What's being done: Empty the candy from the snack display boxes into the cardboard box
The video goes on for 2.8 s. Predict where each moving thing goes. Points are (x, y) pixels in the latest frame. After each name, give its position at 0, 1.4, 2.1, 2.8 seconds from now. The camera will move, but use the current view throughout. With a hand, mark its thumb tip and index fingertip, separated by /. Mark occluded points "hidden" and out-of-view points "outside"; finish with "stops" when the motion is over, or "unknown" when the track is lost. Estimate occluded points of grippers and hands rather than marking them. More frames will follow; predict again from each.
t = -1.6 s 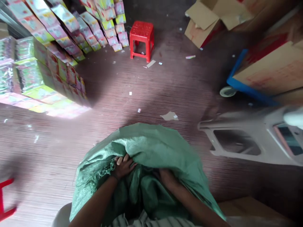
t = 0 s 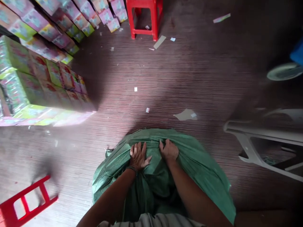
large green woven sack: (159, 173) (160, 176) (161, 195) (164, 182)
left hand: (151, 155)/(145, 143) (143, 145)/(141, 136) stops
right hand: (161, 141)/(165, 144) (196, 165)/(202, 159) (202, 222)/(217, 213) (189, 199)/(200, 200)

